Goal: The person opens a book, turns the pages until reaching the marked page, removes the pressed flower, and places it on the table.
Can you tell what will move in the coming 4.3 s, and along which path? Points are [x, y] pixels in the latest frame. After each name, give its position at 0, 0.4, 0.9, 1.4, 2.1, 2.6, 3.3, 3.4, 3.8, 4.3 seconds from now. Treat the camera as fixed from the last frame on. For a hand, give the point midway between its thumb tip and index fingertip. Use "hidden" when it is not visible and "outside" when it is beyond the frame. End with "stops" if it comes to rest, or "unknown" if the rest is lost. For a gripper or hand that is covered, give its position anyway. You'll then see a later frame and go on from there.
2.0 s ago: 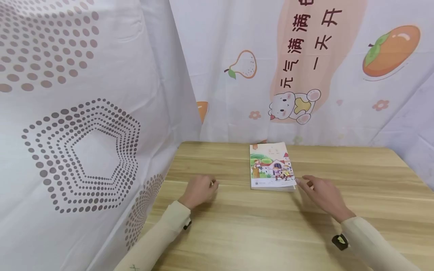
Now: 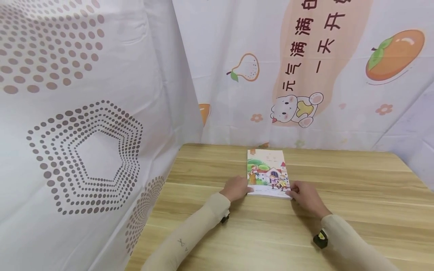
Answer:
illustrated paperback book: [267, 172] [260, 178] [252, 184] [251, 186] [251, 186] [251, 186] [252, 186] [252, 186] [250, 185] [235, 187]
left hand: [248, 194] [238, 201] [231, 208] [229, 210] [243, 212] [242, 214] [245, 203] [243, 197] [238, 192] [232, 209]
right hand: [289, 194] [280, 202] [274, 209] [272, 211] [268, 212] [271, 213] [267, 193] [268, 193] [268, 212] [271, 212]

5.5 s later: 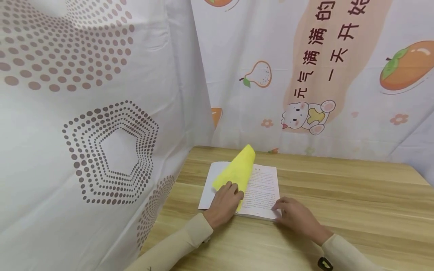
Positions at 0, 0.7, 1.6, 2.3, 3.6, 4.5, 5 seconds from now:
left hand: [237, 199] [243, 211] [242, 205] [234, 204] [245, 208] [237, 205] [247, 214]
right hand: [274, 218] [278, 217] [278, 201] [278, 217] [278, 202] [281, 218] [280, 212]

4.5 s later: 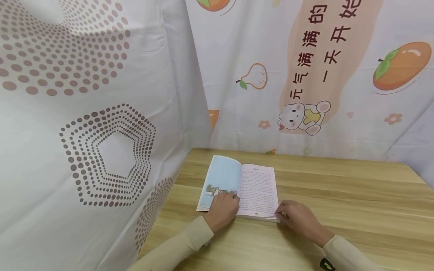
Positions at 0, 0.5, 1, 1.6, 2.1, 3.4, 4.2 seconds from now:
left hand: [235, 206] [245, 214] [239, 208] [232, 205] [238, 208] [233, 209] [234, 207]

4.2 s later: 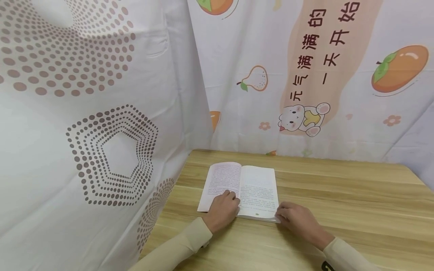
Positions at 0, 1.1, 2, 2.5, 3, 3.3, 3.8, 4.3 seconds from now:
left hand: [235, 207] [242, 212] [234, 203] [239, 210] [243, 216] [244, 215] [235, 207] [235, 205]
right hand: [277, 220] [275, 205] [278, 221] [277, 219] [278, 219] [276, 213] [276, 212] [278, 221]

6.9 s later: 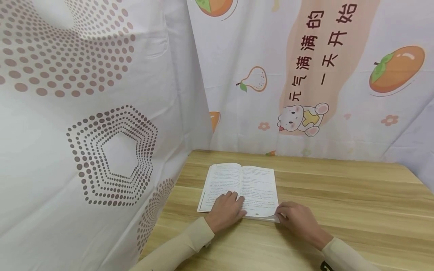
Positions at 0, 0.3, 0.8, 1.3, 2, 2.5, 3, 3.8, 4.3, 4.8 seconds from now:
left hand: [242, 209] [245, 214] [241, 213] [235, 205] [241, 211] [244, 216] [239, 208] [231, 207] [237, 210] [242, 215]
right hand: [277, 218] [276, 217] [276, 207] [274, 217] [276, 217] [275, 214] [276, 207] [278, 221] [277, 220] [277, 214]

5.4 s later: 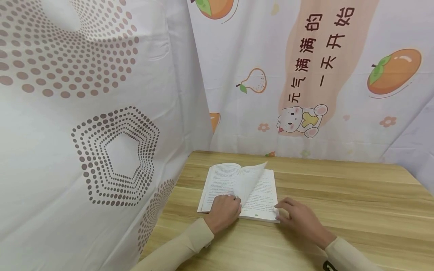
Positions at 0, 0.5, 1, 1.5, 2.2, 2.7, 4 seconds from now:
left hand: [234, 209] [234, 205] [241, 212] [243, 216] [237, 205] [237, 207] [240, 208]

